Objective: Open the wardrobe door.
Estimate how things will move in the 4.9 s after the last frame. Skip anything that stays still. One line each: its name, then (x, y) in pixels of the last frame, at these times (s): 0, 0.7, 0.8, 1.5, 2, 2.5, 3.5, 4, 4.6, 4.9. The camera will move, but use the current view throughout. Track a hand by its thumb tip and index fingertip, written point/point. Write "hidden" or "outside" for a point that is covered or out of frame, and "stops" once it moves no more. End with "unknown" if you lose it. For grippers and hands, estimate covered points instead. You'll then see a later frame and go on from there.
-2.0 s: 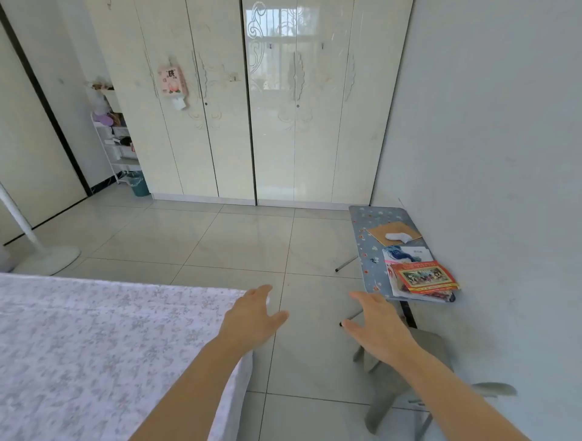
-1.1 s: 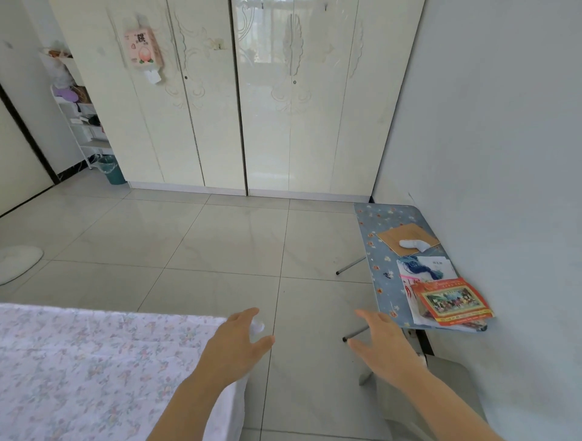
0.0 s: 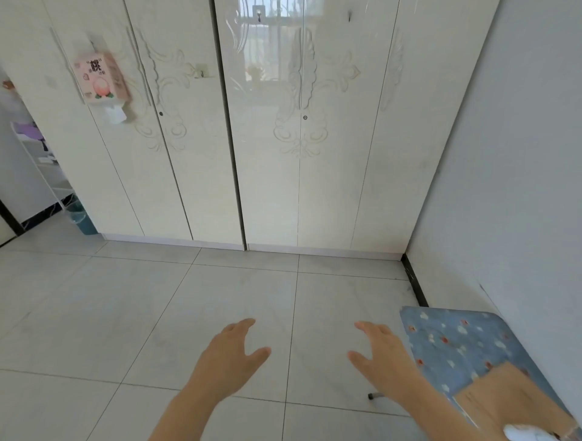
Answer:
white wardrobe door with keyhole: (344, 75) (344, 75) (344, 75) (344, 75) (338, 67) (336, 67) (366, 48) (402, 52) (409, 53) (409, 57)
left hand: (267, 342)/(253, 311) (269, 187)/(263, 179) (271, 179)/(265, 172) (290, 119)/(287, 111) (295, 78)/(295, 61) (294, 70)/(295, 59) (357, 65)/(357, 52) (397, 76)/(399, 53) (405, 78)/(408, 58) (374, 84)/(370, 69)
right hand: (348, 347)/(354, 318) (305, 191)/(311, 183) (304, 183)/(310, 175) (305, 127)/(310, 121) (302, 65)/(313, 56) (311, 59)/(309, 62) (366, 40)/(370, 28) (406, 60)/(406, 41) (410, 58)/(415, 46) (382, 79)/(383, 64)

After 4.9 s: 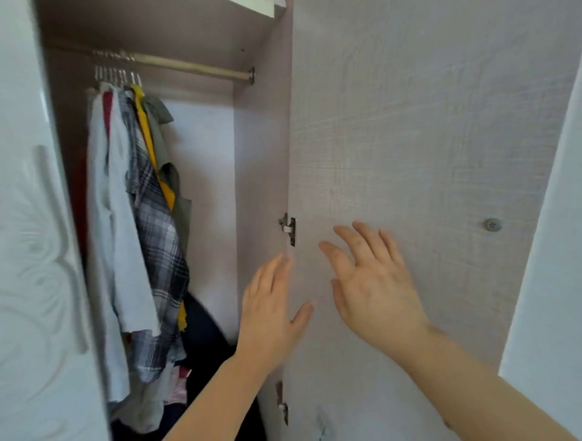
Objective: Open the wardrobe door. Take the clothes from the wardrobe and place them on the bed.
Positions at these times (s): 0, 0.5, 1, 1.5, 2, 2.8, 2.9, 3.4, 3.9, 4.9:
white wardrobe door without keyhole: (38, 255) (38, 255) outside outside outside hidden hidden hidden hidden hidden
left hand: (314, 298)/(290, 254) (42, 330)/outside (67, 253)/(14, 219) outside outside unknown
right hand: (341, 293)/(334, 251) (109, 321)/(100, 282) (84, 254)/(85, 222) (28, 226)/(16, 181) outside unknown

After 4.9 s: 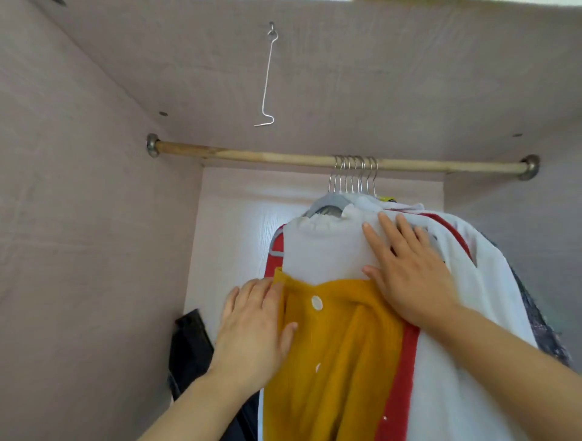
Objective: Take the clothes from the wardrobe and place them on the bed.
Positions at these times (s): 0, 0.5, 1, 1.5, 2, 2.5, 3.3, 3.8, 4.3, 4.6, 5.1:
yellow cardigan with white top on hanger: (336, 336) (330, 308) (319, 300) (248, 398) hidden hidden hidden hidden hidden hidden hidden
left hand: (301, 311)/(286, 267) (304, 221)/(295, 195) (280, 197)/(280, 185) (175, 288)/(180, 268) unknown
right hand: (364, 261)/(368, 227) (332, 206)/(338, 192) (316, 180)/(316, 169) (242, 259)/(239, 239) outside unknown

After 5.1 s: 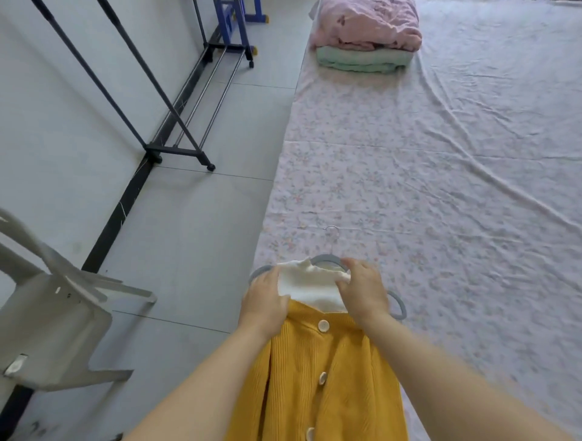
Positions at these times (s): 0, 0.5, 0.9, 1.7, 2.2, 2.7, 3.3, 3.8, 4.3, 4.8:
left hand: (286, 290)/(280, 262) (320, 295)/(318, 258) (412, 413)/(443, 364) unknown
right hand: (339, 273)/(342, 253) (380, 323)/(396, 296) outside unknown

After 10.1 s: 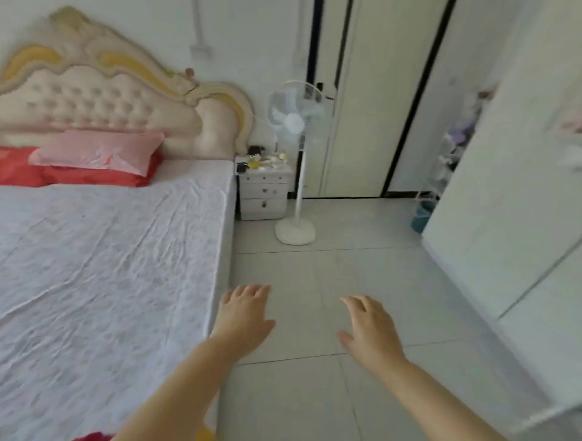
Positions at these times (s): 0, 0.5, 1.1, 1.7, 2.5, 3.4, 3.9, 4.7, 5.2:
left hand: (278, 311)/(271, 275) outside outside outside outside unknown
right hand: (334, 323)/(338, 290) outside outside unknown

